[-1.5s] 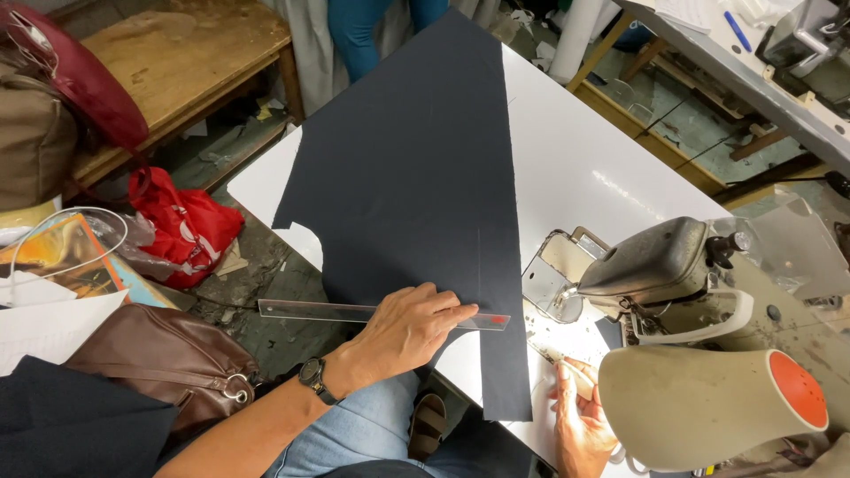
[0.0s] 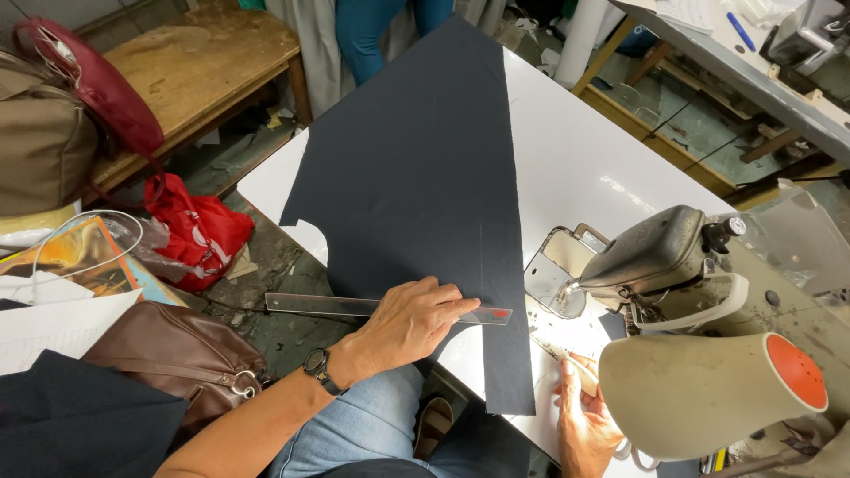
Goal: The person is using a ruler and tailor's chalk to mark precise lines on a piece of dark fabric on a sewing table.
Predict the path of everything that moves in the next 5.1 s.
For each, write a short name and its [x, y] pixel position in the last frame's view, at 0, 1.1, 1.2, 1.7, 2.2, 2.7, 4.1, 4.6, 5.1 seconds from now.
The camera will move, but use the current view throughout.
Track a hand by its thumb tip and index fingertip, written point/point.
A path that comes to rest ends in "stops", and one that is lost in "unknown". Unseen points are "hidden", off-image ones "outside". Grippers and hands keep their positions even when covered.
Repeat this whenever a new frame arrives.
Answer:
clear plastic ruler: [385, 309] [384, 311] [384, 312] [393, 311] [403, 311] [383, 312] stops
right hand: [568, 365]/[572, 360] [567, 372]/[560, 372] [562, 373]/[557, 378] [550, 377]/[556, 368] [562, 375]/[560, 381] [571, 374]/[574, 368] [567, 364]/[565, 368] stops

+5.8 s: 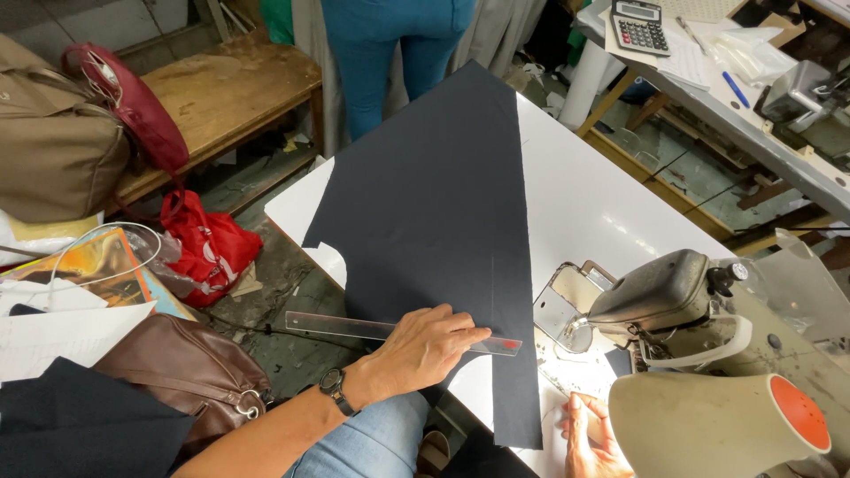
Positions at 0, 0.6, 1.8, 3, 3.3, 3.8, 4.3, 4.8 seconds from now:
right hand: [575, 399]/[570, 403] [593, 405]/[587, 395] [582, 408]/[588, 400] [568, 417]/[579, 401] [570, 407]/[577, 399] [574, 406]/[581, 400] [566, 410]/[575, 403] [576, 404]/[574, 400]

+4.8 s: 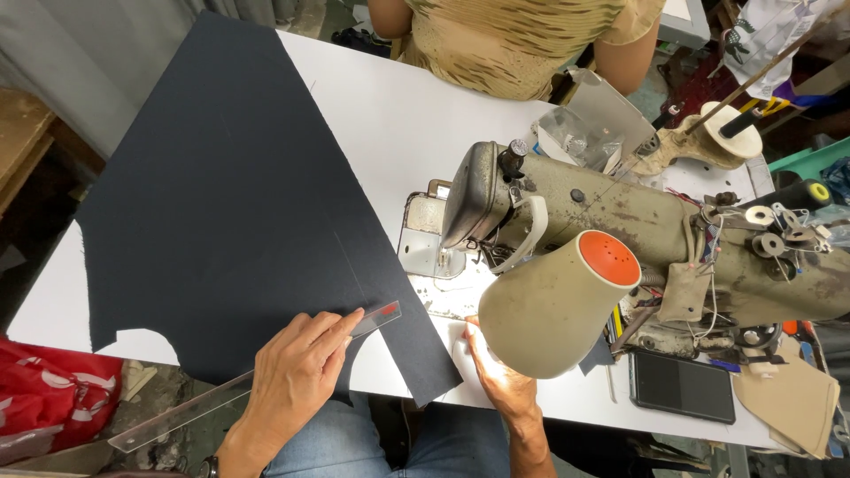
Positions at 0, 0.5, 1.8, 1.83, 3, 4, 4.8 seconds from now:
clear plastic ruler: [256, 378] [255, 377] [253, 380] [252, 381] [262, 401] [257, 389] [257, 390]
left hand: [336, 334]/[358, 309] [334, 334]/[358, 309] [336, 337]/[356, 313] [335, 338]/[355, 314] [340, 343]/[357, 325] [354, 338]/[360, 335] [354, 336]/[354, 331]

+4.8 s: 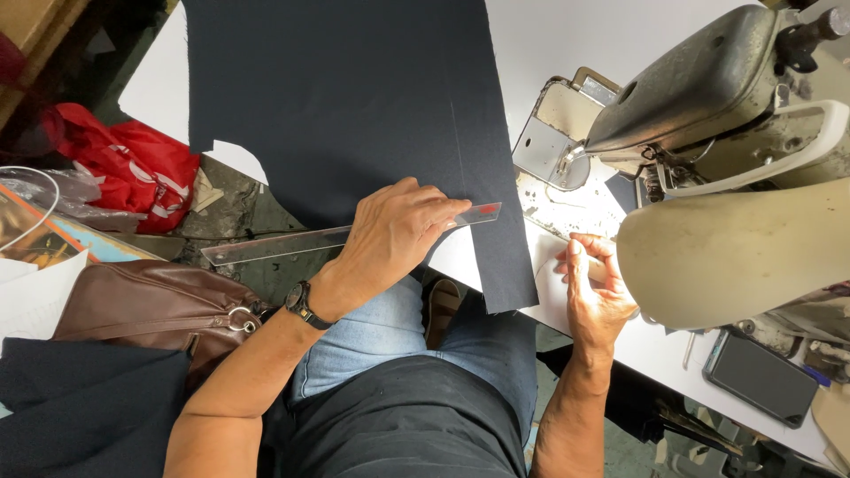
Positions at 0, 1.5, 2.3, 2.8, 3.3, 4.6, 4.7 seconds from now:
clear plastic ruler: [351, 235] [352, 235] [349, 238] [348, 236] [348, 234] [380, 242] [379, 238]
white tailor's chalk: [595, 268] [602, 247] [597, 258] [519, 235] [515, 232] [511, 228] [532, 232]
left hand: [459, 213]/[458, 208] [457, 213]/[461, 208] [459, 214]/[452, 216] [459, 214]/[453, 217] [456, 210]/[451, 214] [482, 206]/[476, 211] [468, 198]/[486, 203]
right hand: [573, 240]/[572, 235] [592, 238]/[598, 221] [594, 247]/[571, 253] [515, 228]/[518, 221] [511, 224]/[513, 216] [502, 222]/[502, 218] [514, 226]/[513, 221]

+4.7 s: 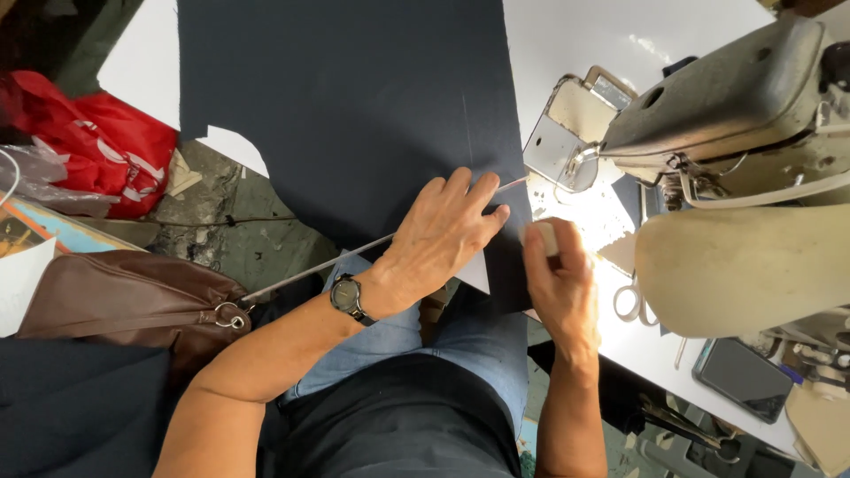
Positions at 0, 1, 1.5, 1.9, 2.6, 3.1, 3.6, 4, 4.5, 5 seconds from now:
clear plastic ruler: [388, 239] [310, 176] [338, 208] [338, 218] stops
white tailor's chalk: [545, 238] [450, 294] [480, 303] [477, 310] [477, 309] [477, 309] [529, 259] [511, 220] stops
dark navy cut fabric panel: [355, 80] [342, 79] [334, 112] stops
left hand: [481, 200]/[499, 206] [402, 123]/[440, 98] [446, 187]/[474, 174] [442, 201]/[470, 192] [443, 198]/[473, 190] [443, 198]/[471, 187] [442, 210]/[464, 204] [442, 204]/[464, 203] stops
right hand: [527, 231]/[525, 226] [453, 294]/[449, 258] [480, 301]/[474, 276] [476, 310]/[470, 294] [475, 309]/[470, 296] [475, 308]/[470, 295] [526, 252]/[524, 248] [508, 210]/[512, 208] stops

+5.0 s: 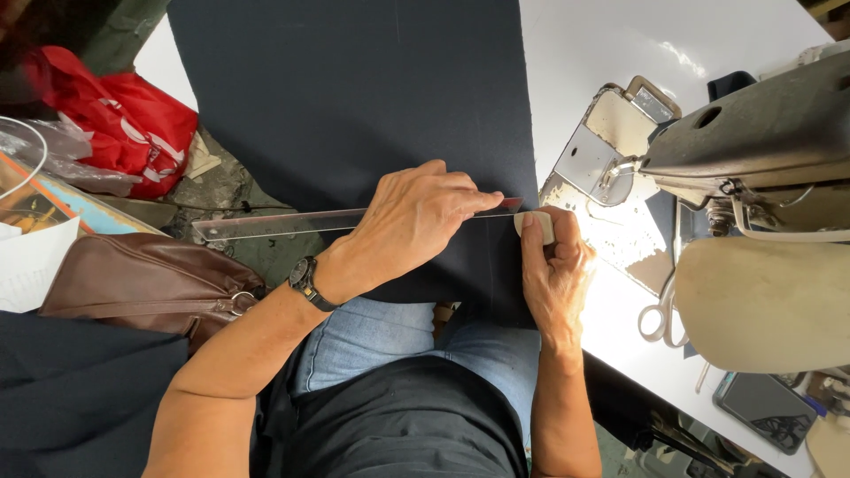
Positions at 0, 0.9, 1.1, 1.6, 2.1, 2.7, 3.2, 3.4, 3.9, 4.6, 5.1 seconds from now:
clear plastic ruler: [357, 219] [382, 225] [380, 225] [316, 194] [317, 172] [360, 221] stops
white tailor's chalk: [534, 226] [529, 221] [547, 228] [476, 196] [489, 315] [492, 318] [492, 318] [491, 317] [492, 317] [531, 283] [535, 228]
left hand: [471, 203]/[492, 204] [485, 199]/[503, 206] [472, 191]/[505, 200] [397, 123]/[437, 97] [408, 115]/[446, 94] [468, 206]/[502, 200] [472, 207]/[502, 199] [471, 206]/[503, 199] [471, 206]/[502, 199] [473, 209]/[499, 201] [476, 204]/[496, 203]
right hand: [529, 217]/[532, 216] [519, 216]/[522, 215] [538, 221]/[536, 225] [486, 200]/[495, 165] [489, 313]/[489, 278] [492, 317]/[483, 306] [492, 317]/[484, 311] [491, 317]/[485, 313] [491, 316]/[485, 314] [532, 287]/[525, 273] [530, 219]/[534, 215]

